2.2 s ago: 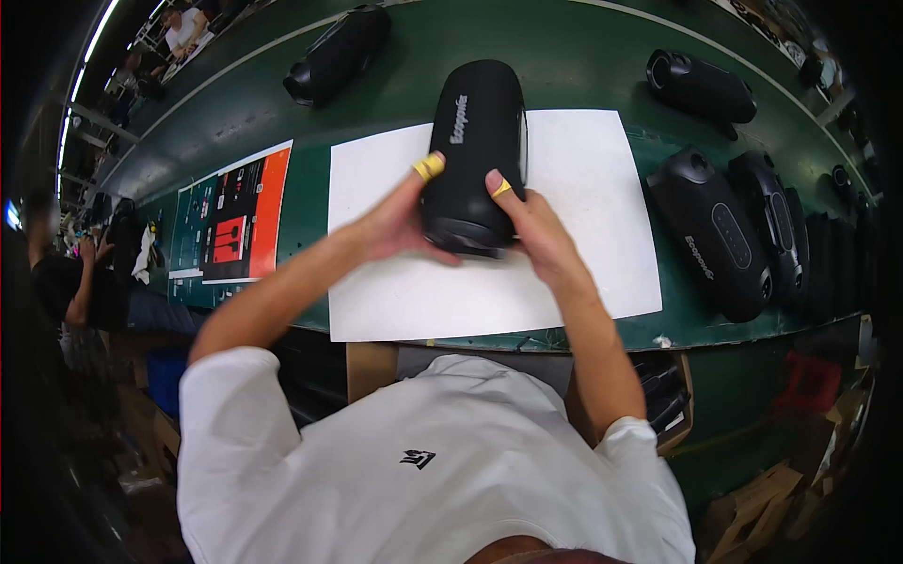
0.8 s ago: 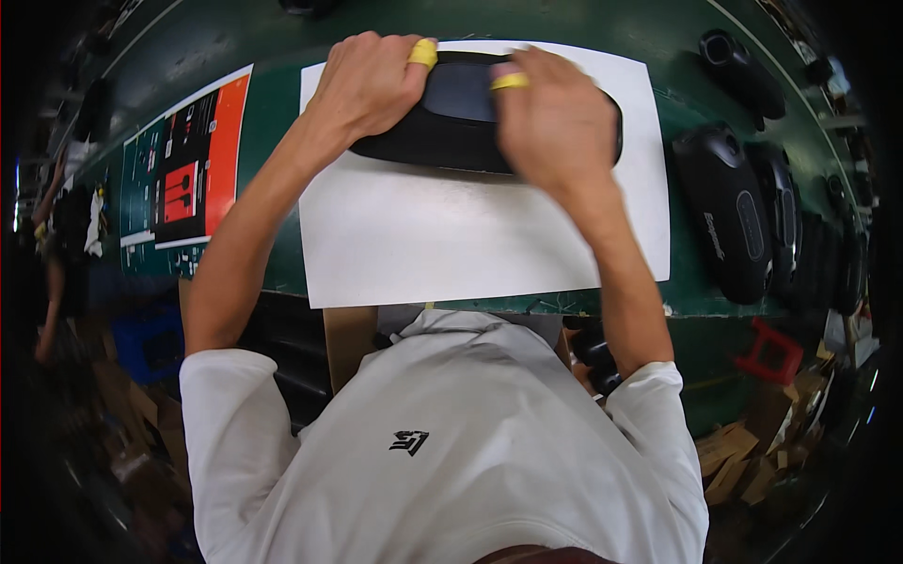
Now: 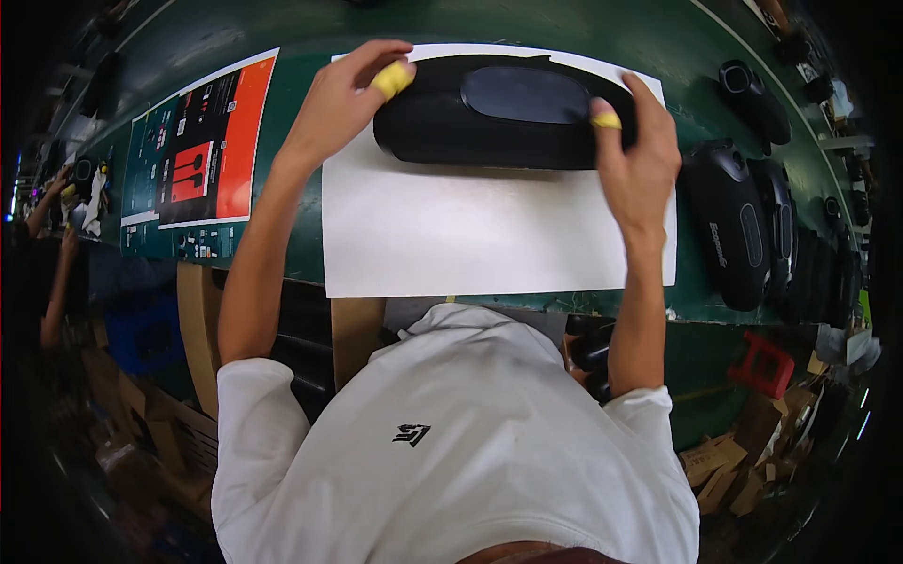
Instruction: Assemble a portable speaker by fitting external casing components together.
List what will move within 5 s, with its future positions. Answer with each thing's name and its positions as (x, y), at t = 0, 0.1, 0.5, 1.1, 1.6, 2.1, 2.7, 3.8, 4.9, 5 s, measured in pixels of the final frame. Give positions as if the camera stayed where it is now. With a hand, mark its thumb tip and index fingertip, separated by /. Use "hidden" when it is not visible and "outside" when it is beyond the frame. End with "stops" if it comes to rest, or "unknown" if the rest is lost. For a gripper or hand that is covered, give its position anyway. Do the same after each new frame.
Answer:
black portable speaker: (505, 113) (509, 113) (529, 71) outside (588, 2) (589, 5) (605, 10) (656, 26) stops
black portable speaker: outside outside outside outside outside outside outside outside (513, 136) (509, 129)
left hand: (397, 70)/(404, 50) (403, 124)/(401, 55) (415, 49)/(418, 13) outside outside outside outside outside (408, 175)/(368, 138) (417, 170)/(380, 129)
right hand: (601, 103)/(627, 77) (608, 133)/(643, 101) (637, 70)/(665, 68) outside outside outside outside outside/(527, 12) (653, 144)/(603, 123) (672, 141)/(630, 122)

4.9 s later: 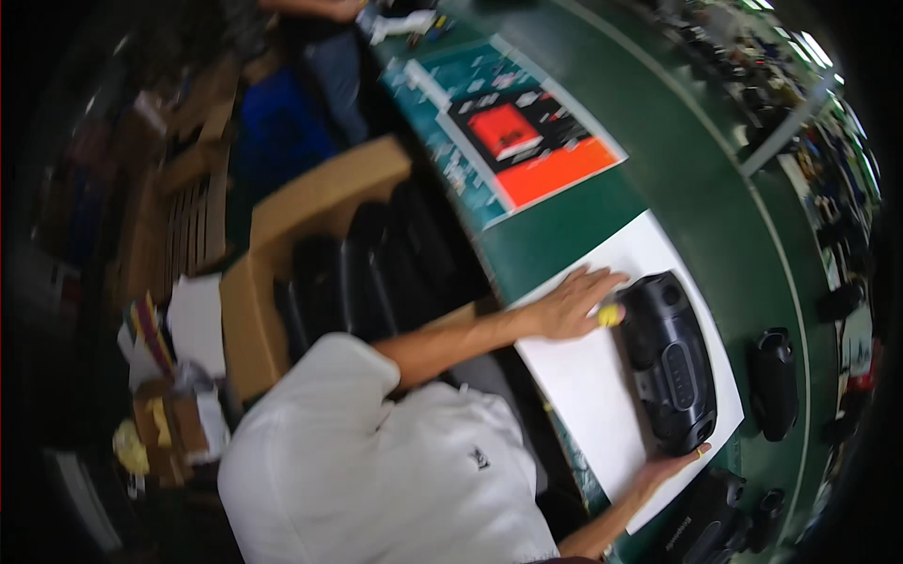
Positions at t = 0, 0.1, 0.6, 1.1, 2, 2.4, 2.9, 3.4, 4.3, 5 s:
black portable speaker: (669, 364) (670, 359) (678, 349) (697, 365) (697, 365) (697, 365) (697, 353) (699, 353) (680, 345) (683, 361)
black mesh speaker cover: hidden hidden (358, 290) (447, 278) (616, 405) (658, 391) (682, 353) (686, 353) (670, 345) (673, 360)
left hand: (615, 320)/(621, 277) (620, 323)/(628, 281) (359, 287)/(350, 278) (375, 300)/(402, 286) (570, 407)/(604, 394) (622, 366)/(681, 338) (657, 319)/(688, 305) (649, 313)/(688, 316) (713, 291)/(692, 288) (695, 301)/(690, 293)
right hand: (704, 443)/(693, 407) (713, 452)/(710, 419) (712, 441)/(715, 425) (502, 373)/(538, 323) (585, 450)/(606, 445) (634, 442)/(688, 420) (669, 410)/(706, 404) (661, 415)/(692, 403) (665, 411)/(714, 381) (670, 402)/(711, 384)

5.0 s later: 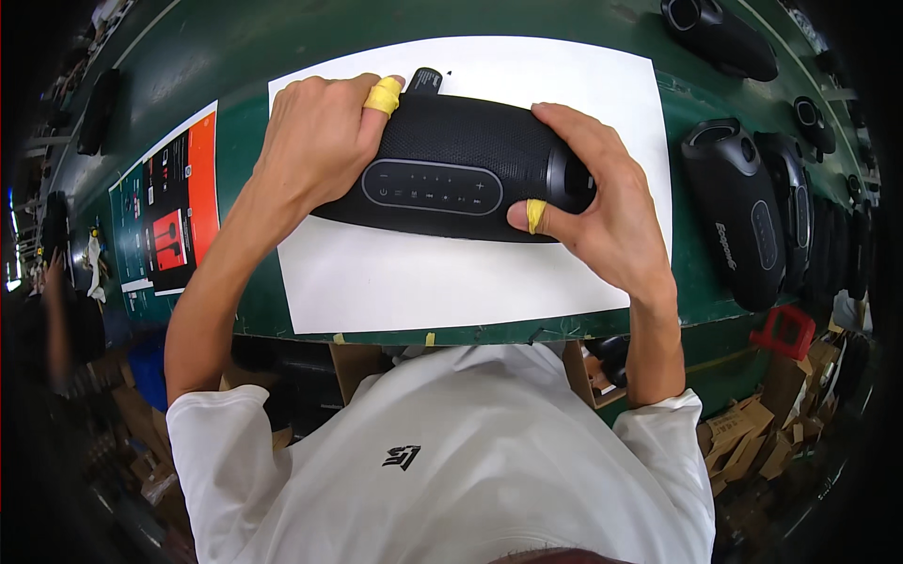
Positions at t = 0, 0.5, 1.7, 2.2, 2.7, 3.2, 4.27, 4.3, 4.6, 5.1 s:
black portable speaker: (451, 169) (442, 166) (429, 127) (421, 189) (429, 195) (427, 190) (414, 198) (426, 197) (435, 188) (412, 175)
black mesh speaker cover: (451, 169) (443, 162) (424, 122) (424, 181) (431, 189) (430, 185) (419, 191) (429, 191) (437, 183) (416, 169)
left hand: (379, 91)/(379, 82) (379, 80)/(381, 75) (362, 157)/(450, 135) (436, 290)/(432, 266) (351, 144)/(353, 131) (345, 132)/(349, 112) (285, 149)/(315, 135) (282, 157)/(313, 142) (284, 148)/(319, 133) (292, 147)/(305, 135)
right hand: (514, 210)/(541, 111) (515, 92)/(542, 105) (416, 157)/(490, 71) (547, 228)/(495, 97) (509, 121)/(516, 103) (515, 101)/(525, 115) (394, 171)/(406, 130) (384, 179)/(396, 139) (575, 117)/(579, 98) (551, 92)/(544, 79)

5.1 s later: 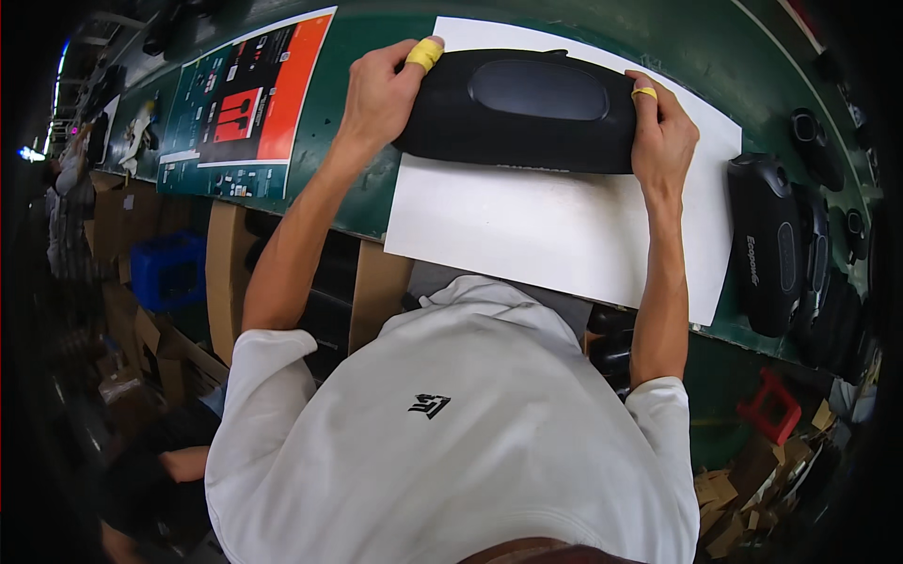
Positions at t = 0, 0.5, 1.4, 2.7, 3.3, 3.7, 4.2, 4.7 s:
black portable speaker: (519, 113) (543, 68) outside hidden hidden hidden hidden hidden
black mesh speaker cover: (519, 113) (548, 62) outside hidden hidden hidden hidden hidden
black portable speaker: (763, 243) (763, 243) (763, 243) (597, 161) (569, 149) (566, 148) (575, 154) (583, 155)
left hand: (419, 59)/(427, 58) (419, 7)/outside outside (464, 83)/(478, 56) (471, 97)/(475, 64) (482, 115)/(465, 63) (496, 148)/(465, 61) (513, 151)/(477, 69)
right hand: (643, 87)/(636, 80) (654, 75)/(689, 67) outside (665, 211)/(678, 186) (678, 184)/(681, 186) (677, 180)/(678, 184) (655, 202)/(674, 180) (651, 195)/(671, 183)

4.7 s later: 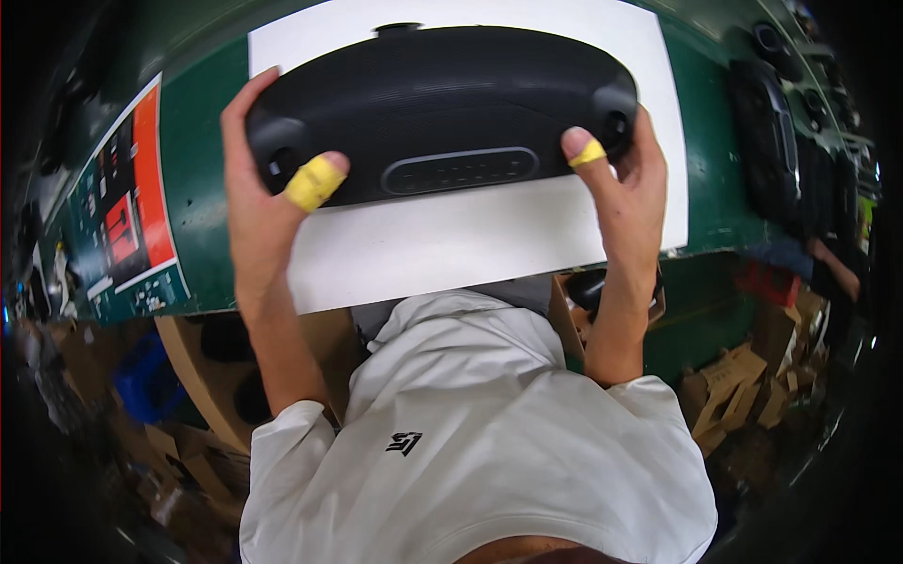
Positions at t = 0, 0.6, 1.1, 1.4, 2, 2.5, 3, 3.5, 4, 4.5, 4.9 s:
black portable speaker: (443, 116) (436, 94) (419, 89) (450, 80) (434, 72) (451, 79) (444, 68) (446, 77) (444, 81) stops
left hand: (352, 152)/(277, 73) (312, 110)/(283, 53) (368, 135)/(309, 32) (369, 130)/(334, 30) (318, 144)/(268, 16) (271, 20)/(303, 78) (264, 19)/(303, 39) (287, 79)/(299, 39) (240, 102)/(255, 64) (256, 108)/(267, 58) (262, 121)/(280, 51)
right hand: (562, 128)/(586, 98) (568, 97)/(658, 54) (489, 146)/(529, 10) (544, 143)/(611, 16) (564, 135)/(597, 69) (631, 20)/outside (603, 7)/(586, 38) (621, 18)/(602, 32) (619, 104)/(606, 53) (609, 90)/(606, 49) (619, 96)/(610, 52)

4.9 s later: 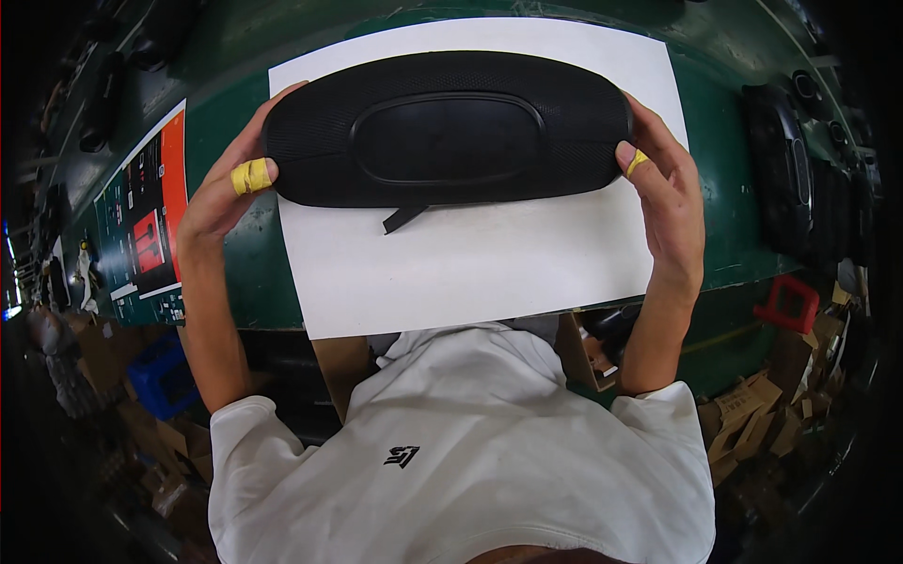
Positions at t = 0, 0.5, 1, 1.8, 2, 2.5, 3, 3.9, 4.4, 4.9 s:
black portable speaker: (446, 130) (462, 122) (514, 120) (518, 94) (510, 91) (506, 97) outside outside outside outside
black speaker body without cover: (779, 166) (779, 166) (779, 166) (779, 166) (779, 166) (779, 166) (779, 166) (779, 166) (779, 166) (756, 148)
left hand: (279, 169)/(298, 92) (298, 81)/(321, 23) (520, 36)/outside (446, 152)/(434, 32) (441, 157)/(431, 37) (440, 156)/(408, 33) (254, 5)/outside outside outside (759, 59)/(748, 59)
right hand: (619, 145)/(614, 95) (561, 145)/(549, 66) (513, 201)/(537, 187) (464, 36)/(486, 29) (464, 34)/(482, 35) outside outside outside (581, 3)/(579, 0) (800, 232)/(785, 239)

